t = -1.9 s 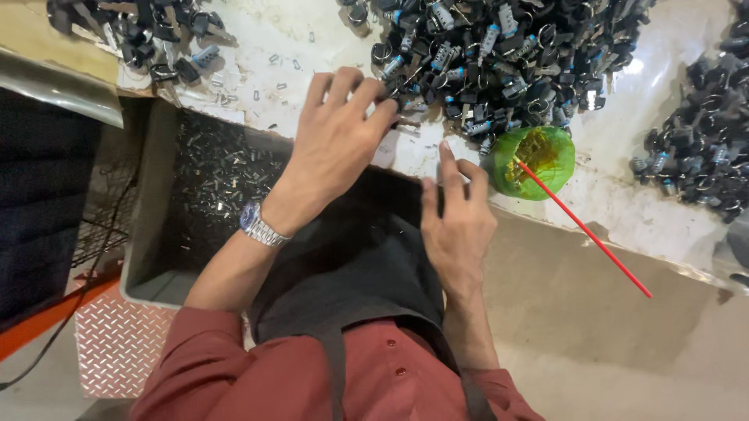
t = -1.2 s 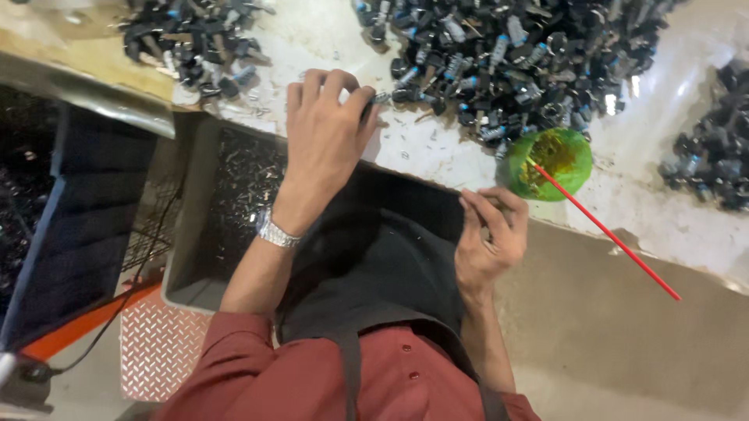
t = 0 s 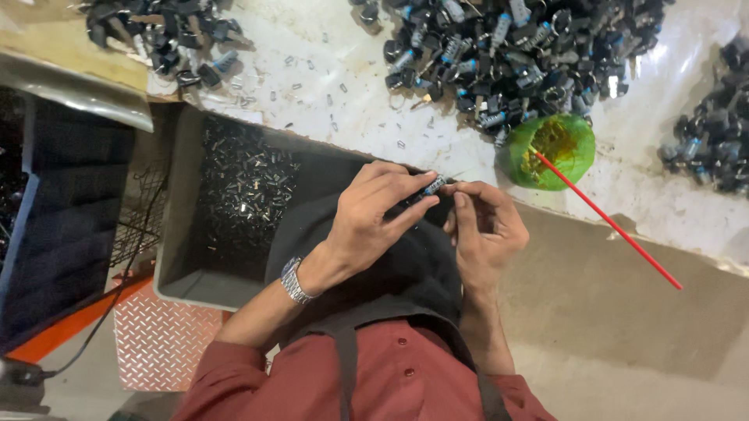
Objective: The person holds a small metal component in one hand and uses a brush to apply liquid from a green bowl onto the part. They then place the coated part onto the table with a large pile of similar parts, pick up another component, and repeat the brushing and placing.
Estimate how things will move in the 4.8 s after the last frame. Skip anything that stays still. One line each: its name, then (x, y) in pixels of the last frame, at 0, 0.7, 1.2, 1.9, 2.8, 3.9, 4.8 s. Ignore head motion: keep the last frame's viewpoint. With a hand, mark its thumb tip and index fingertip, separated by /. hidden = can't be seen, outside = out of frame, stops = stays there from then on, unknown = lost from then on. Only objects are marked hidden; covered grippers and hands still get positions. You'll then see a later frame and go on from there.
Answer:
red-handled brush: (606, 218) (606, 218) (630, 232) (568, 232) (640, 341) stops
lock cylinder with black keys: (426, 192) (454, 206) (460, 200) (454, 194) hidden hidden hidden
left hand: (431, 201)/(430, 173) (445, 217)/(454, 199) (449, 209)/(461, 185) (453, 203)/(456, 177) (406, 63)/(389, 51) (374, 52)/(379, 43) (413, 114)/(425, 94)
right hand: (462, 193)/(465, 186) (460, 210)/(473, 209) (618, 225)/(600, 213) (584, 249)/(571, 235) (468, 199)/(486, 185) (434, 185)/(436, 172) (465, 187)/(465, 177)

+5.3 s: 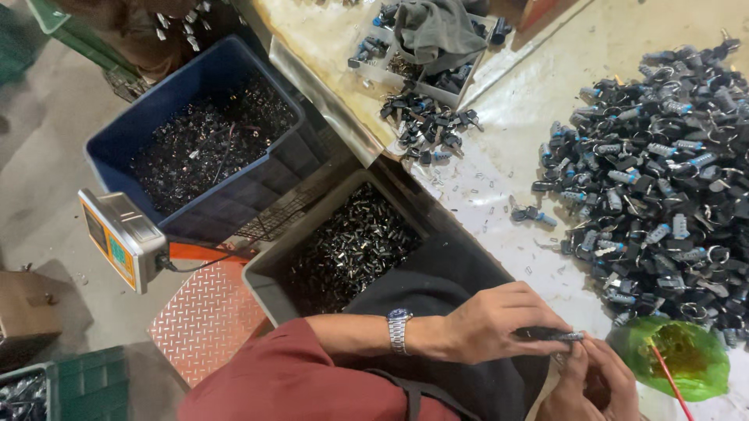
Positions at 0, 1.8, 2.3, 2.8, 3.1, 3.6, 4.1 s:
red-handled brush: (676, 391) hidden hidden hidden (626, 403) (622, 413) outside
lock cylinder with black keys: (555, 336) hidden hidden (543, 314) (532, 325) (541, 322) (481, 271)
left hand: (557, 349)/(566, 328) (542, 355)/(561, 338) (535, 354)/(556, 344) (539, 329)/(550, 309) (536, 339)/(543, 313) (537, 332)/(548, 309) (481, 285)/(490, 266)

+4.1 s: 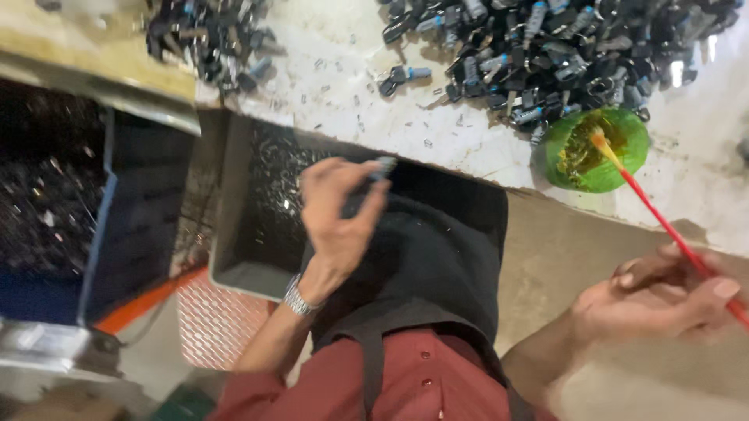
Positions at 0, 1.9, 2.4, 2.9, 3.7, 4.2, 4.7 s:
red-handled brush: (672, 232) hidden hidden (564, 168) (572, 238) (668, 212) (627, 188)
lock cylinder with black keys: (404, 76) hidden (463, 145) (440, 172) (461, 189) hidden hidden
left hand: (387, 184)/(380, 163) (453, 196)/(461, 174) (453, 174)/(455, 142) (447, 193)/(442, 161) (461, 202)/(455, 174) (391, 165)/(403, 142) (429, 51)/(426, 24)

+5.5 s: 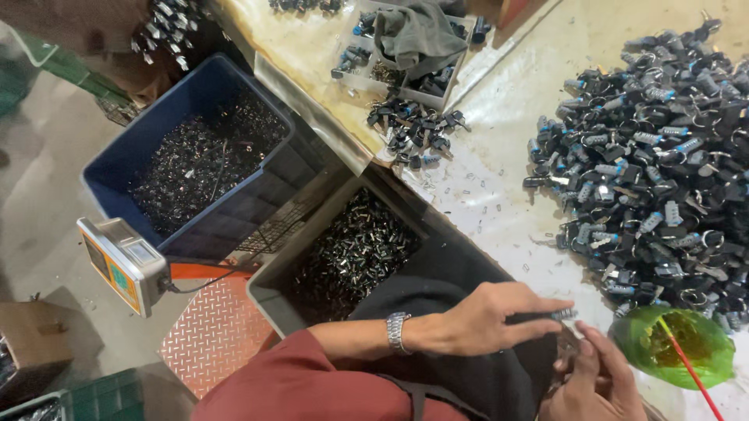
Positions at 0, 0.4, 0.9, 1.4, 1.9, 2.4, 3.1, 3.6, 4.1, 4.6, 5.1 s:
red-handled brush: (694, 375) (694, 375) (694, 375) outside outside outside outside stops
lock cylinder with black keys: (552, 316) (557, 338) (570, 344) (546, 318) (564, 328) (562, 329) hidden hidden hidden hidden hidden
lock cylinder with black keys: hidden hidden hidden hidden hidden hidden hidden (540, 206) (526, 298) (543, 341) (547, 329)
left hand: (550, 330)/(567, 302) (550, 354)/(570, 329) (547, 354)/(576, 338) (541, 326)/(555, 305) (557, 340)/(568, 316) (559, 339)/(569, 315) (518, 246)/(533, 228) (524, 213)/(526, 200) (521, 307)/(528, 280) (540, 349)/(548, 325) (539, 337)/(550, 317)
right hand: (581, 340)/(582, 335) (577, 347)/(581, 349) (572, 354)/(578, 358) outside outside outside (653, 420)/(647, 419) (521, 314)/(557, 285) (549, 335)/(560, 334) (559, 347)/(572, 347) (642, 399)/(657, 407)

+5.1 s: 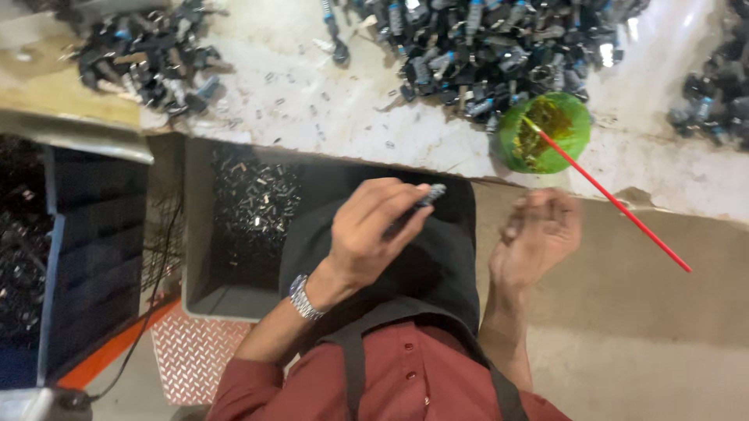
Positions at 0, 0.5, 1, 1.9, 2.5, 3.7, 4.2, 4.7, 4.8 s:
red-handled brush: (607, 194) (595, 209) (557, 221) (584, 208) stops
lock cylinder with black keys: (426, 196) (422, 181) (438, 185) hidden hidden hidden hidden hidden hidden
lock cylinder with black keys: (336, 40) (336, 40) (336, 40) (336, 40) (318, 94) (350, 158) (342, 166) (361, 152) (375, 159)
left hand: (425, 205)/(421, 186) (429, 191)/(425, 167) (439, 196)/(437, 170) (358, 110)/(343, 86) (327, 106)/(314, 74) (356, 167)/(342, 148) (350, 176)/(339, 152) (368, 163)/(363, 138) (381, 170)/(375, 144)
right hand: (532, 191)/(546, 188) (616, 222)/(599, 206) (579, 227)/(564, 214) (547, 185)/(537, 191) (424, 148)/(434, 125) (434, 184)/(433, 170) (446, 212)/(449, 195) (447, 171)/(449, 160) (442, 151)/(443, 141)

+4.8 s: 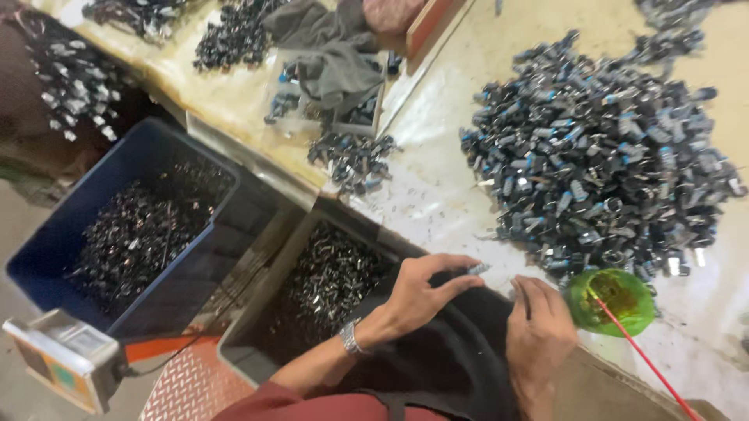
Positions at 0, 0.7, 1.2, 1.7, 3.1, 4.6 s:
red-handled brush: (641, 355) (641, 355) (641, 355) (670, 383) stops
lock cylinder with black keys: (468, 271) (492, 322) (515, 337) (509, 322) (442, 271) hidden
left hand: (470, 281)/(472, 261) (488, 336)/(491, 307) (507, 345)/(514, 324) (502, 337)/(506, 311) (446, 289)/(444, 270) (507, 347)/(516, 324)
right hand: (520, 289)/(522, 282) (522, 328)/(527, 324) (524, 342)/(536, 342) (695, 416)/(677, 395) (689, 403)/(668, 387) (524, 348)/(535, 346)

